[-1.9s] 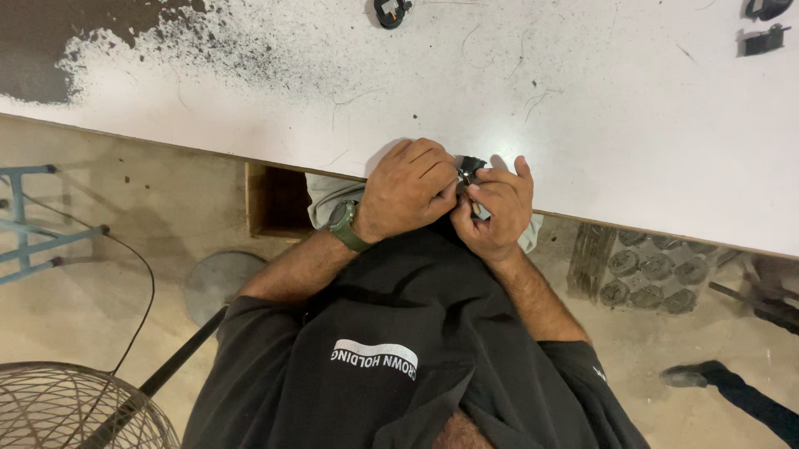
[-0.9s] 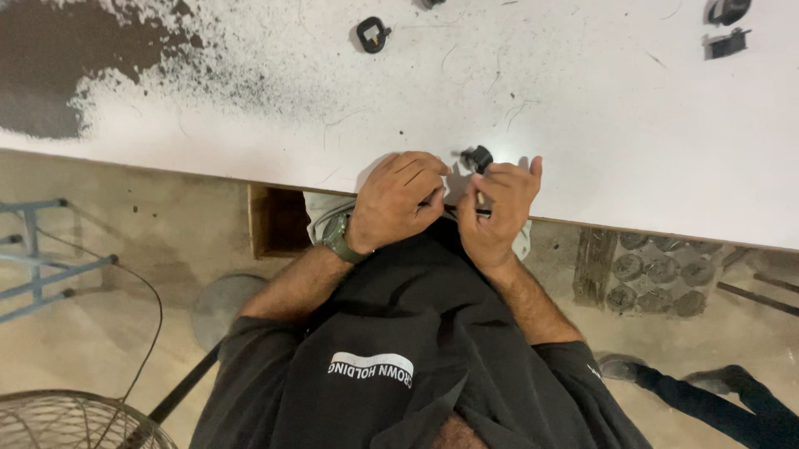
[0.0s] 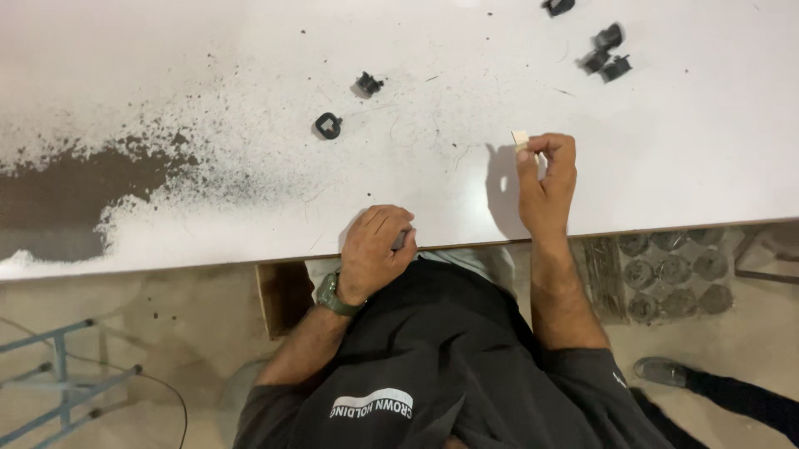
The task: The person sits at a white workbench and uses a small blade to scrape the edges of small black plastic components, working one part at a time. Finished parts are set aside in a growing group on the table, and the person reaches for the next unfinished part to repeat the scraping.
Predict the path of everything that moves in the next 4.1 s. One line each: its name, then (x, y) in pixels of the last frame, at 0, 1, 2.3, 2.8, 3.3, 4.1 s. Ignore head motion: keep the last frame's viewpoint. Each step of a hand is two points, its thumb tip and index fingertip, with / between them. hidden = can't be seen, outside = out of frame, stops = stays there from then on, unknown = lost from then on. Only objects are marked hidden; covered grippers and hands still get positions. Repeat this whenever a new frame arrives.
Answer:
small blade with taped grip: (521, 141) (468, 176) (436, 192) (439, 185) (454, 216) (450, 237)
small black plastic component: (327, 125) (373, 151) (431, 214) (429, 210) (425, 213) (429, 217)
left hand: (410, 229)/(407, 225) (374, 160)/(367, 143) (409, 224)/(418, 207) (405, 232)/(406, 214) (421, 235)/(417, 220) (419, 233)/(418, 225)
right hand: (521, 152)/(527, 144) (487, 189)/(467, 185) (421, 225)/(435, 202) (426, 228)/(440, 201) (454, 227)/(466, 217) (444, 235)/(449, 228)

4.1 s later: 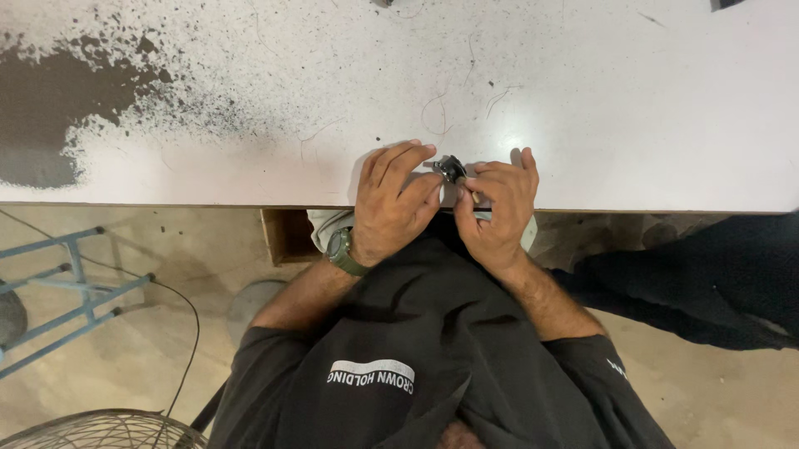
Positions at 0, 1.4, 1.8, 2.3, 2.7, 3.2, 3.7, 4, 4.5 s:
small blade with taped grip: (472, 191) (461, 200) (460, 200) (454, 192) (453, 190) (457, 186) (463, 173) (489, 140) (462, 141)
small black plastic component: (451, 167) (448, 167) (449, 167) (446, 164) (446, 163) (447, 163) (442, 150) (437, 146) (438, 161)
left hand: (436, 183)/(437, 175) (433, 191)/(433, 184) (434, 182)/(438, 173) (430, 180)/(429, 175) (432, 182)/(430, 175) (435, 181)/(432, 172) (431, 172)/(425, 163) (428, 178)/(455, 145) (426, 176)/(437, 146)
right hand: (466, 188)/(472, 182) (455, 192)/(458, 190) (454, 192)/(458, 191) (456, 195)/(462, 196) (457, 194)/(458, 195) (456, 189)/(458, 192) (466, 180)/(468, 177) (492, 168)/(485, 150) (449, 175)/(455, 153)

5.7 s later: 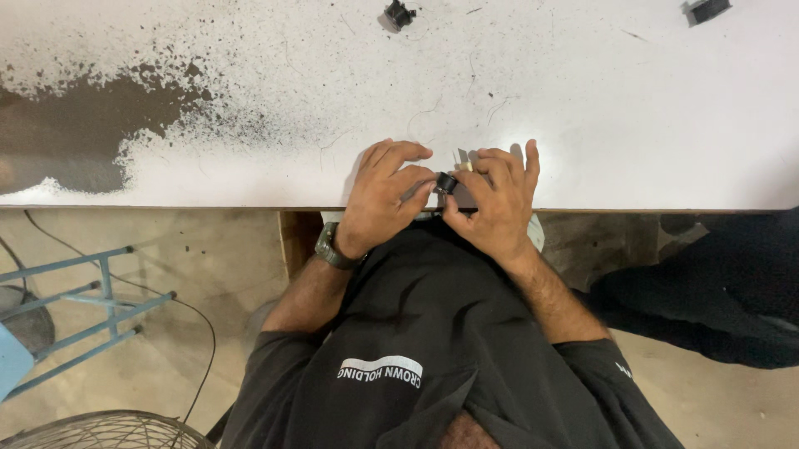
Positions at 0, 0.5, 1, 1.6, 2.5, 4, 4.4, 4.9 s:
small black plastic component: (446, 182) (441, 184) (442, 184) (432, 190) stops
left hand: (432, 186)/(432, 176) (419, 194)/(420, 188) (424, 202)/(431, 188) (406, 169)/(404, 162) (414, 164)/(411, 159) (412, 184)/(410, 177) (416, 188)/(414, 184) (408, 189)/(408, 179)
right hand: (450, 194)/(456, 175) (446, 196)/(456, 177) (442, 200)/(455, 181) stops

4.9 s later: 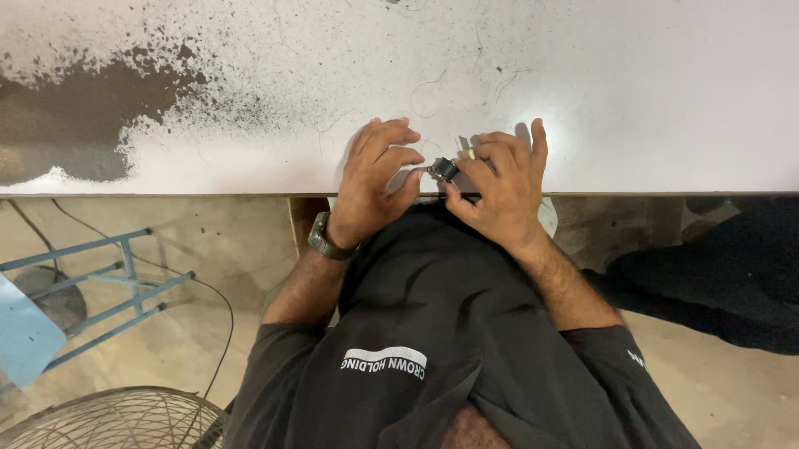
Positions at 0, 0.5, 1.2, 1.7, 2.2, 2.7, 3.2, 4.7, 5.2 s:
small blade with taped grip: (466, 148) (470, 148) (500, 161) (506, 180) (495, 191) (486, 196) hidden (477, 196) (474, 196)
small black plastic component: (443, 170) (447, 168) (455, 166) (458, 164) (474, 168) (470, 171) (471, 170) (466, 171) (464, 170)
left hand: (417, 172)/(416, 162) (426, 176)/(426, 171) (449, 181)/(452, 153) (451, 181)/(458, 150) (466, 187)/(472, 156) (461, 188)/(472, 157) (462, 188)/(470, 157) (452, 183)/(468, 159) (451, 182)/(467, 156)
right hand: (449, 185)/(459, 165) (453, 182)/(463, 164) (487, 177)/(500, 167) (499, 189)/(523, 177) (492, 197)/(510, 187) (482, 200)/(495, 193) unknown

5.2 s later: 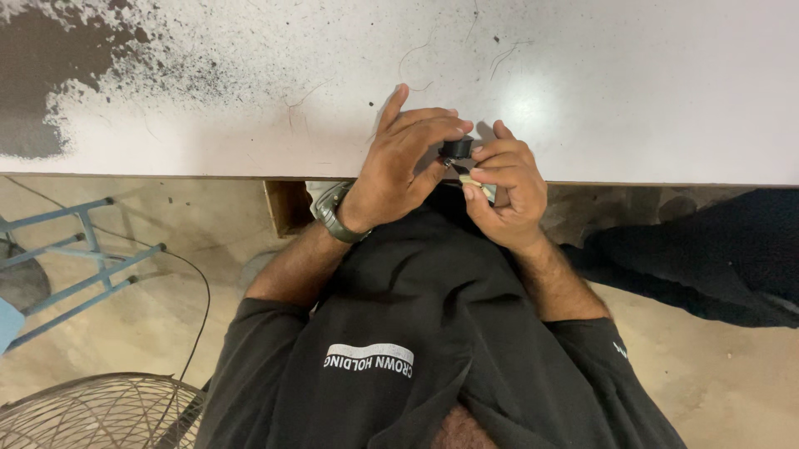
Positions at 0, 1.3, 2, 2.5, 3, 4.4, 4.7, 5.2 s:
small blade with taped grip: (467, 177) (466, 174) (463, 173) (465, 172) (465, 172) (492, 129) (601, 67) (610, 41)
small black plastic component: (457, 148) (454, 150) (451, 145) (452, 146) (454, 145) (457, 152) (572, 59) outside
left hand: (442, 161)/(461, 133) (439, 160)/(458, 134) (433, 155)/(451, 130) (435, 158)/(452, 131) (441, 161)/(456, 130) (452, 162)/(465, 129) (449, 149)/(451, 94) outside
right hand: (463, 182)/(476, 176) (463, 177)/(477, 177) (462, 178)/(470, 171) (462, 177)/(477, 171) (463, 176)/(477, 173) (468, 159)/(483, 133) (559, 80)/(597, 47) (600, 72)/(597, 60)

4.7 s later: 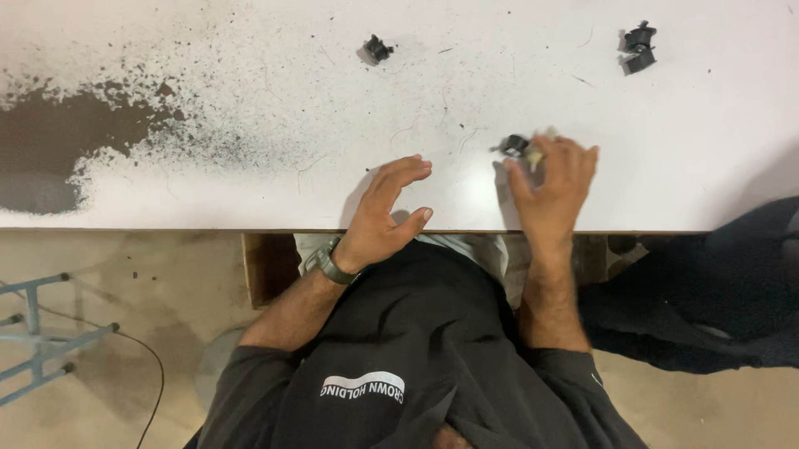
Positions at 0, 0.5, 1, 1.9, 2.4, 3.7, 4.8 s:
small blade with taped grip: (534, 155) (537, 138) (531, 142) (530, 149) (530, 143) (438, 187) (432, 220)
small black plastic component: (513, 146) (602, 77) stops
small black plastic component: (377, 49) (377, 49) (377, 49) (377, 49) (377, 49) (418, 198) (416, 196)
left hand: (428, 212)/(429, 170) (352, 58)/outside (382, 112)/(368, 20) (346, 260)/(346, 222) (403, 131)/(373, 66) (399, 212)/(400, 206) (404, 209)/(403, 201)
right hand: (506, 163)/(529, 141) (534, 158)/(530, 149) (529, 159)/(526, 152) (525, 161)/(543, 142) (527, 156)/(543, 138) (417, 214)/(433, 197) (431, 222)/(439, 216)

